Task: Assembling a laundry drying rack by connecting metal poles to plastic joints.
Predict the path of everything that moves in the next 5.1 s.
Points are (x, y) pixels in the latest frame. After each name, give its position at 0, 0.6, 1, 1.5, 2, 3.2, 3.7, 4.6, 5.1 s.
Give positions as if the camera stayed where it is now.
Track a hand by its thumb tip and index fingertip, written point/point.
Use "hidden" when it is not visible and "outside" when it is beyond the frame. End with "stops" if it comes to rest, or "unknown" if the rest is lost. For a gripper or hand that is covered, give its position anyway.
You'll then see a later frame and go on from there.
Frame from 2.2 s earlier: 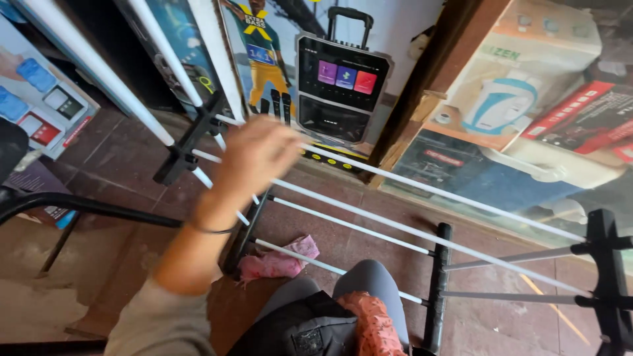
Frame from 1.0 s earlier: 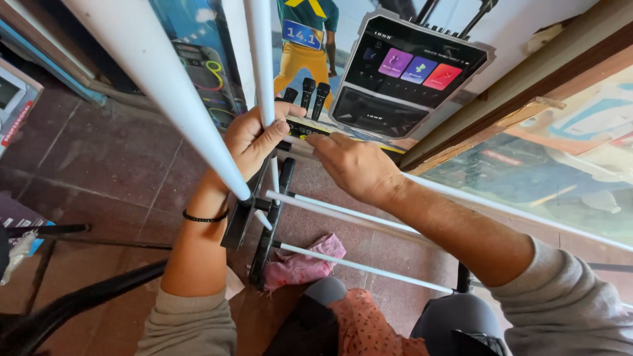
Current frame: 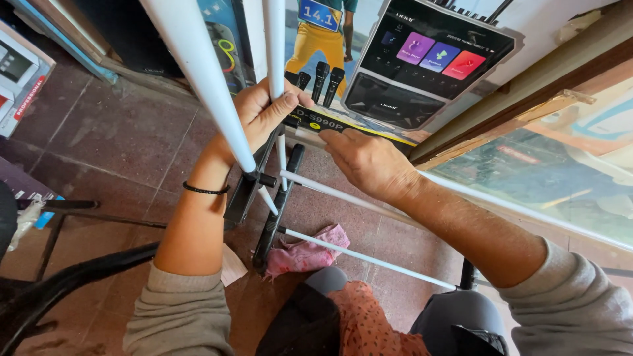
white metal pole: (465, 192) (467, 190) (465, 188) (466, 187) (473, 188) (479, 196) stops
white metal pole: (415, 224) (415, 224) (415, 224) (415, 224) (415, 224) (461, 215) (460, 215) (461, 209) (465, 201)
left hand: (296, 89)/(299, 101) (296, 91)/(302, 103) (297, 92)/(303, 104) (300, 93)/(307, 105) (309, 95)/(319, 80) (276, 167)/(273, 159) (279, 147)/(272, 147) (270, 144)/(267, 144) (269, 143)/(269, 142)
right hand: (330, 148)/(323, 137) (330, 146)/(326, 135) (331, 145)/(325, 135) (328, 143)/(325, 135) (324, 142)/(323, 134) (312, 186)/(311, 179) (309, 191)/(310, 183) (310, 187)/(321, 184) (315, 178)/(324, 172)

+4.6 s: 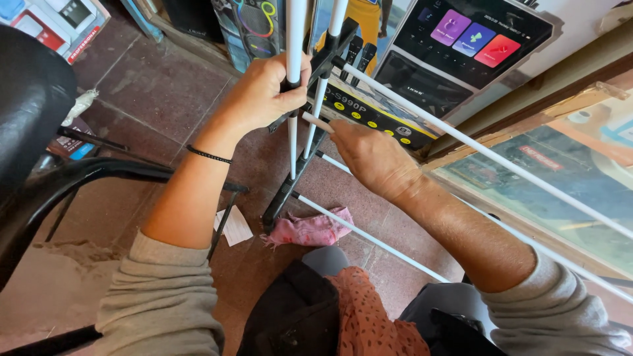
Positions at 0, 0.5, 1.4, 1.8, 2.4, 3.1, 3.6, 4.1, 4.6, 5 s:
white and black drying rack frame: (366, 158) (365, 160) (365, 161) (366, 160) (367, 160) (367, 161) (355, 167) (357, 170) (385, 170) (415, 173)
white metal pole: (475, 212) (478, 204) (479, 208) (481, 208) (481, 207) (479, 203) (468, 202) (483, 206) (496, 211) (515, 219)
left hand: (302, 94)/(300, 91) (301, 92)/(302, 89) (303, 91)/(302, 89) (304, 94)/(301, 93) (310, 97)/(304, 95) (312, 95)/(303, 94) (306, 91)/(305, 91) (310, 80)/(316, 80) (286, 40)/(326, 47) (289, 31)/(327, 34)
right hand: (332, 140)/(342, 141) (338, 132)/(348, 129) (337, 138)/(343, 133) (337, 137)/(345, 136) (337, 136)/(347, 138) (334, 134)/(340, 112) (311, 111)/(326, 109) (328, 157)/(343, 115) (393, 169)/(415, 175) (400, 176)/(413, 154)

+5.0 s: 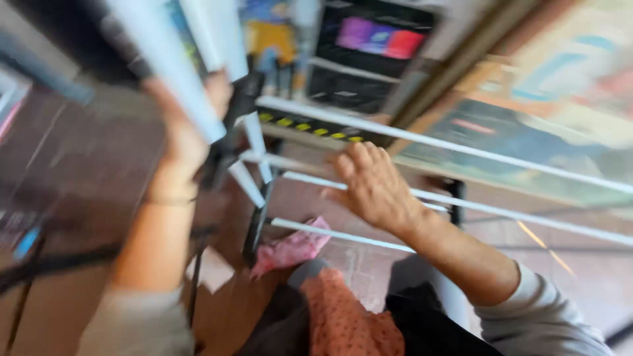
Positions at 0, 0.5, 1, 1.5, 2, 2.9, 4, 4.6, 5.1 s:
white and black drying rack frame: (346, 183) (415, 200) (442, 200) (410, 196) (521, 243) (498, 222) (449, 208) (436, 203) (415, 200)
white metal pole: (445, 200) (394, 202) (382, 197) (387, 198) (495, 226) (473, 207) (458, 211) (451, 211) (438, 208)
left hand: (176, 87)/(221, 77) (345, 248)/(347, 246) (340, 225)/(337, 228) (334, 241)/(331, 242) (421, 240)/(434, 192) (430, 205)/(439, 198) (459, 219)/(459, 211) (464, 223)/(464, 216) (421, 226)/(421, 190)
right hand: (332, 191)/(338, 166) outside outside outside outside outside outside outside outside

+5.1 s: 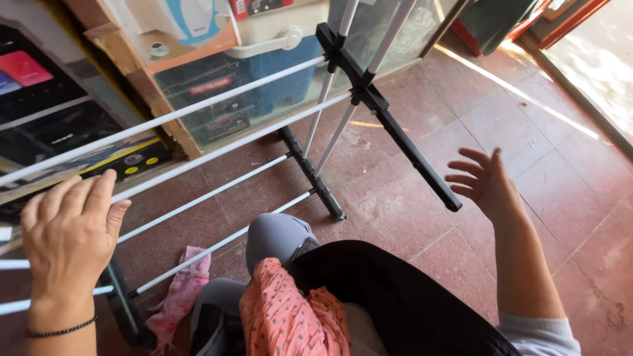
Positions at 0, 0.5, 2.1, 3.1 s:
white and black drying rack frame: (232, 163) (193, 145) stops
white metal pole: (188, 166) (151, 156) stops
pink cloth: (180, 292) (180, 292) (249, 349) (550, 3)
right hand: (495, 149)/(457, 151) (401, 209)/(387, 208) (251, 299)/(252, 298) outside

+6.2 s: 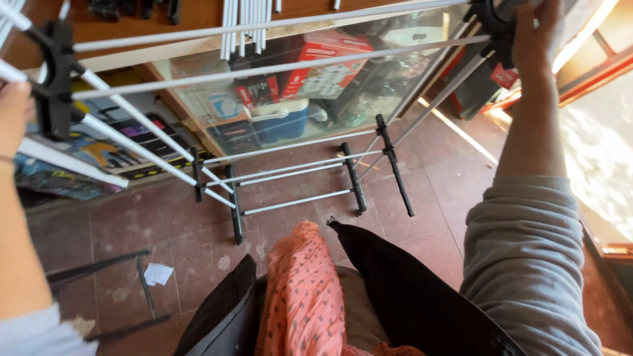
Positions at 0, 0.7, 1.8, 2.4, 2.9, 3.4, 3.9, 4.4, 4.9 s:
white and black drying rack frame: (292, 153) (263, 145) stops
black plastic arm: outside outside outside outside outside outside outside outside (198, 177)
left hand: (26, 83)/(27, 86) outside (37, 112)/(38, 97) (70, 88)/(71, 77) (83, 102)/(87, 94) (78, 97)/(80, 95) (77, 93)/(81, 88) (58, 132)/(63, 118) (122, 187)/(134, 183)
right hand: (526, 6)/(533, 8) (425, 89)/(460, 66) (210, 124)/(209, 101) outside outside outside (187, 1)/(211, 10) outside (203, 193)/(207, 201)

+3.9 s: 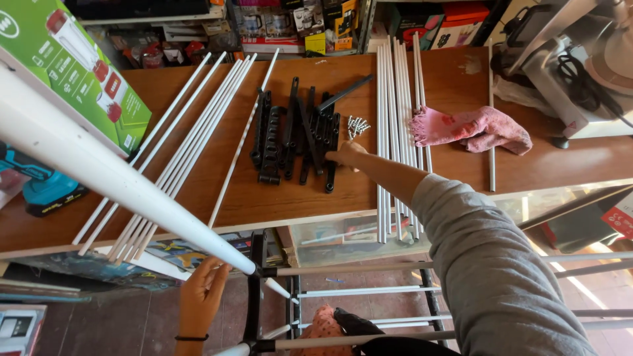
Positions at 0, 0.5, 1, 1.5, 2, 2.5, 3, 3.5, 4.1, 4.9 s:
black plastic arm: (332, 153) (366, 141) outside outside outside outside outside outside outside outside
left hand: (227, 270)/(229, 258) (195, 306)/(202, 287) outside outside outside outside outside outside outside outside
right hand: (324, 155)/(343, 163) (360, 140)/(377, 153) outside outside outside outside outside outside outside outside

